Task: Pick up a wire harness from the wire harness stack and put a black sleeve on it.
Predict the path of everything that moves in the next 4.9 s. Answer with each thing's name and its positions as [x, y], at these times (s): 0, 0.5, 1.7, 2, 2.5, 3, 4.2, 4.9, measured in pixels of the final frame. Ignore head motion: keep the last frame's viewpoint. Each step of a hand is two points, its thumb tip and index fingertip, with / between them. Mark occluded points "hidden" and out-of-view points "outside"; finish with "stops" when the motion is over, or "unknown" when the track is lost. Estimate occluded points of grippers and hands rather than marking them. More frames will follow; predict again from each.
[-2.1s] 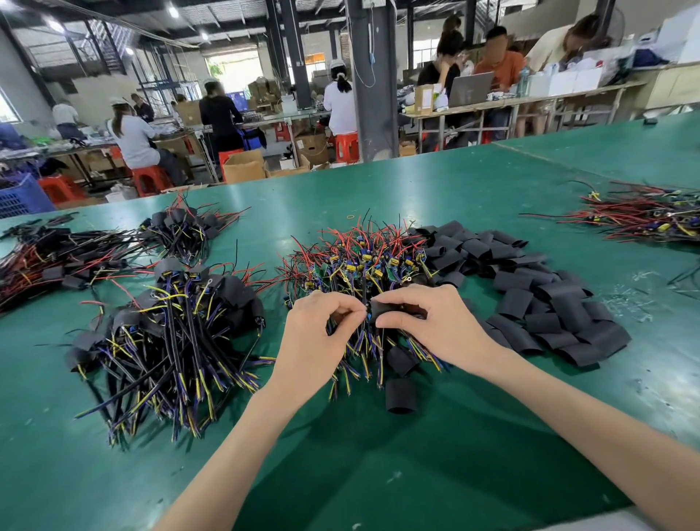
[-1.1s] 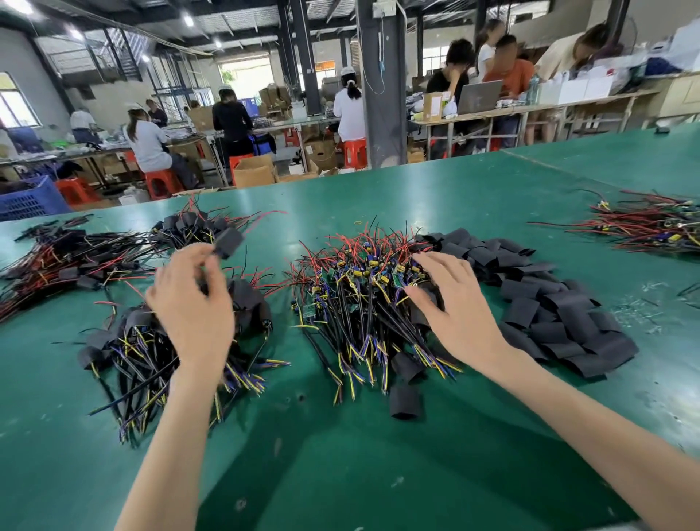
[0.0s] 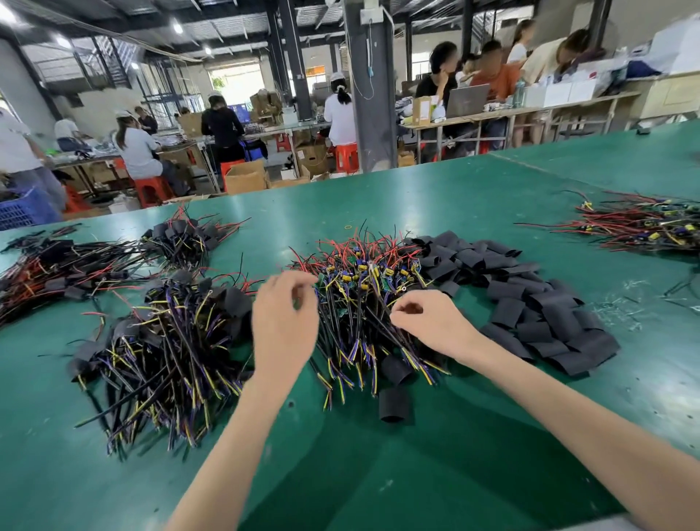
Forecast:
wire harness: hidden [334, 298] [325, 302] [318, 301] [325, 306] [335, 310] [352, 318] [345, 330]
black sleeve: [394, 405] [394, 405] [338, 417] [354, 351] [392, 318] [399, 307] [384, 314] [400, 299]
left hand: [304, 287]/[315, 282] [337, 262]/[351, 257] [318, 306]/[326, 299] [311, 308]/[320, 298] [318, 310]/[326, 305] [330, 311]/[336, 309] [350, 321]/[358, 306] [346, 340]/[342, 330]
right hand: [392, 317]/[391, 323] [377, 313]/[382, 329] [340, 414]/[319, 394] [365, 353]/[346, 344] [391, 323]/[374, 305] [394, 312]/[385, 292] [386, 323]/[378, 300] [412, 310]/[396, 287]

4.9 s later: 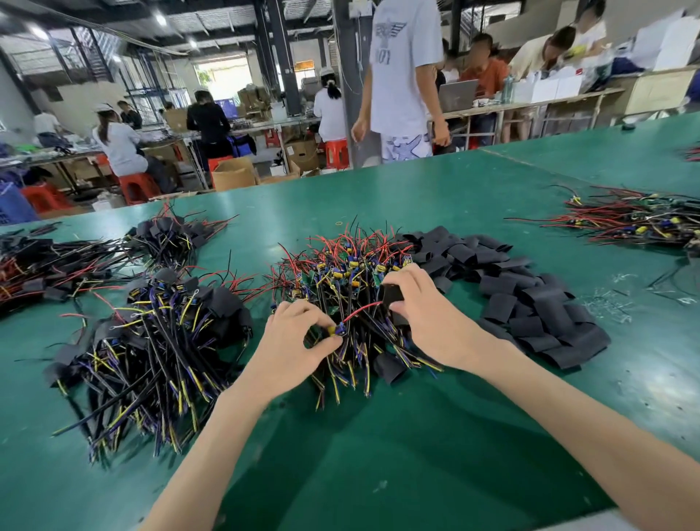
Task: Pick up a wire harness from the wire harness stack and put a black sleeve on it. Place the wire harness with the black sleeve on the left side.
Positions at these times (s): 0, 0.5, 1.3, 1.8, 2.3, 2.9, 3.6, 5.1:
wire harness: [337, 328] [349, 319] [352, 315] [352, 317] [355, 315] [351, 322] [349, 326] hidden
black sleeve: [393, 296] [378, 313] [378, 317] [378, 318] [379, 317] [374, 325] [371, 331] [165, 282]
left hand: [339, 338]/[334, 328] [351, 326]/[348, 315] [344, 320]/[352, 300] [345, 322]/[349, 304] [350, 321]/[347, 299] [356, 330]/[352, 317] [357, 328]/[357, 336] [242, 270]/[230, 248]
right hand: [405, 307]/[388, 284] [374, 323]/[369, 301] [371, 325]/[364, 303] [372, 329]/[363, 305] [375, 328]/[365, 301] [366, 337]/[361, 309] [364, 339]/[359, 314] [411, 307]/[400, 287]

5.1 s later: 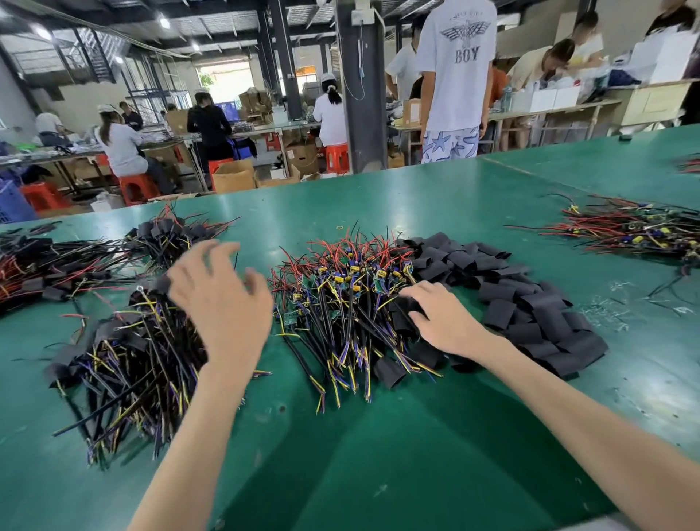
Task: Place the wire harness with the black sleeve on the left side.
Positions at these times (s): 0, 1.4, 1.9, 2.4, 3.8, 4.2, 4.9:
wire harness: hidden [364, 266] [335, 179] [312, 296] [330, 307] [334, 310] [342, 333]
black sleeve: [408, 307] [412, 301] [416, 311] [425, 279] [399, 294] [392, 298] [374, 310]
left hand: [244, 273]/[233, 250] [383, 267]/[372, 270] [340, 176]/[349, 167] [306, 287]/[310, 296] [330, 309]/[336, 302] [333, 311]/[336, 307] [359, 346]/[351, 303]
right hand: [411, 312]/[400, 292] [405, 306]/[406, 293] [407, 317]/[412, 307] [419, 284]/[418, 266] [404, 303]/[384, 284] [392, 307]/[375, 286] [391, 323]/[370, 300]

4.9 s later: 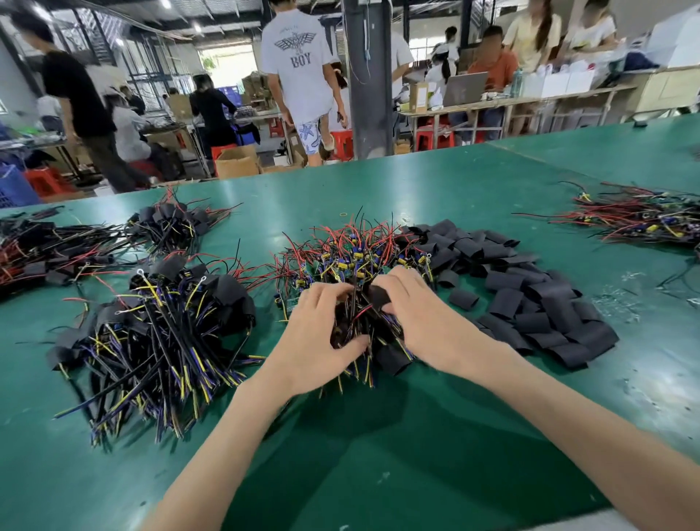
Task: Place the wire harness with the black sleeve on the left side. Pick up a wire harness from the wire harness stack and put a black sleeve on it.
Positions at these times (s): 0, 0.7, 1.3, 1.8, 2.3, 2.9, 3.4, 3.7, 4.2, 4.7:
wire harness: [346, 320] [349, 304] [354, 300] [356, 310] [354, 316] [351, 319] [330, 299] [155, 215] hidden hidden
black sleeve: [378, 297] [397, 283] [380, 299] [376, 305] [370, 313] [366, 315] [349, 293] [170, 199] [160, 238] [151, 271]
left hand: [362, 332]/[354, 289] [342, 307]/[347, 302] [341, 301]/[348, 298] [344, 308]/[349, 306] [348, 312]/[351, 309] [351, 315]/[356, 307] [329, 299]/[336, 290] [158, 214]/[162, 183] [157, 269]/[140, 240] [367, 246]/[349, 247]
right hand: [395, 310]/[374, 286] [404, 292]/[392, 269] [386, 309]/[376, 281] [382, 313]/[371, 287] [375, 320]/[366, 295] [370, 319]/[358, 293] [387, 290]/[382, 270] [454, 282]/[461, 270] [450, 293]/[460, 284] [434, 281]/[444, 270]

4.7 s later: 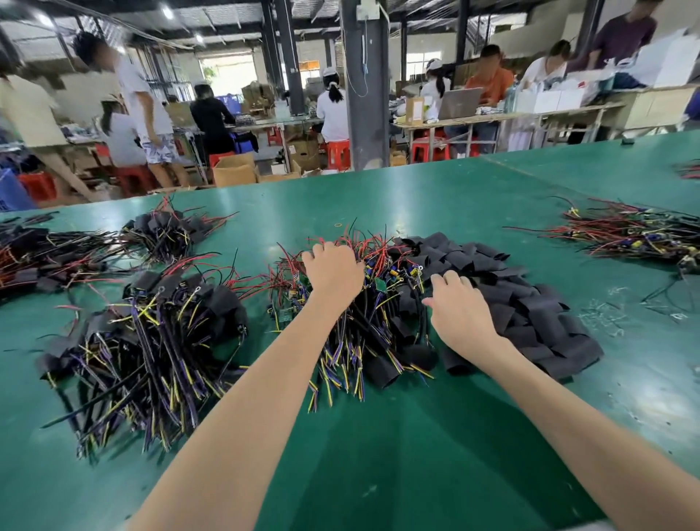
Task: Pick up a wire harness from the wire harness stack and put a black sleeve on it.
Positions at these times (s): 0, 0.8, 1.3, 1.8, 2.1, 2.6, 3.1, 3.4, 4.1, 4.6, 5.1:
wire harness: [334, 261] [340, 211] [314, 273] [308, 292] [319, 305] [326, 319] [321, 321] [323, 322] [344, 330] [345, 332] [348, 337]
black sleeve: hidden [421, 289] [409, 293] [400, 302] [400, 299] [406, 287] [392, 298] [380, 307] [368, 320] [365, 327] [365, 334]
left hand: [360, 258]/[342, 259] [339, 207]/[344, 205] [321, 267]/[316, 289] [306, 289]/[306, 306] [318, 302]/[314, 317] [325, 314]/[323, 325] [334, 322]/[331, 313] [333, 326]/[330, 297] [340, 340]/[345, 313] [342, 339]/[344, 307] [344, 344]/[354, 309]
right hand: [425, 294]/[435, 283] [415, 291]/[425, 267] [398, 299]/[402, 275] [390, 311]/[391, 285] [388, 309]/[391, 283] [395, 298]/[401, 261] [392, 311]/[380, 278] [380, 318]/[370, 286] [363, 330]/[352, 293] [361, 340]/[350, 306] [361, 347]/[350, 311]

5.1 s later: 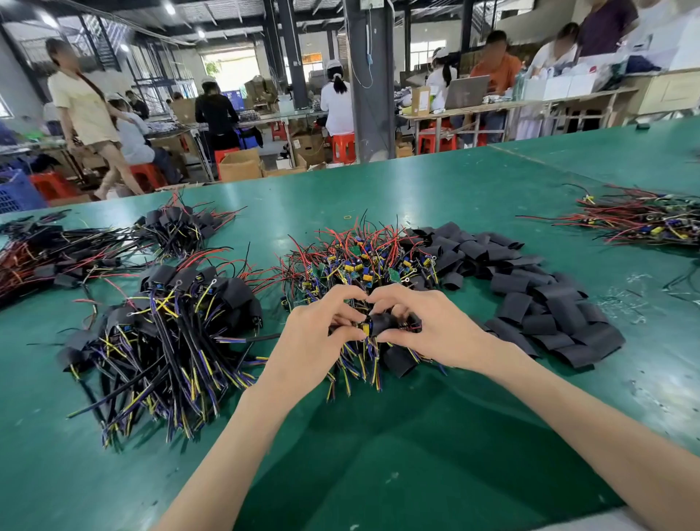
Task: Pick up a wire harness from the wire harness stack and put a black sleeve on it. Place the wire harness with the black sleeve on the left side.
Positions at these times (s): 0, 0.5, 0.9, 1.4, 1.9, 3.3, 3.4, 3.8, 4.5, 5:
wire harness: [365, 326] [365, 325] [361, 322] [357, 317] [336, 305] hidden hidden hidden hidden hidden
black sleeve: [382, 323] [383, 322] [380, 324] [377, 319] [356, 300] [166, 276] stops
wire harness: hidden hidden hidden hidden hidden hidden hidden [380, 252] [318, 165] [340, 299]
left hand: [361, 333]/[372, 297] [357, 329]/[363, 299] [366, 331]/[362, 282] [355, 321]/[352, 274] [336, 307]/[342, 277] [355, 251]/[339, 249] [372, 248]/[359, 242] [400, 264]/[387, 254] [307, 172]/[331, 157] [340, 288]/[339, 306]
right hand: [378, 336]/[367, 300] [379, 336]/[371, 310] [370, 337]/[365, 312] [371, 328]/[366, 307] [373, 315]/[367, 281] [433, 277]/[429, 260] [436, 272]/[432, 260] [449, 261]/[441, 258] [442, 270]/[439, 248] [426, 273]/[433, 247]

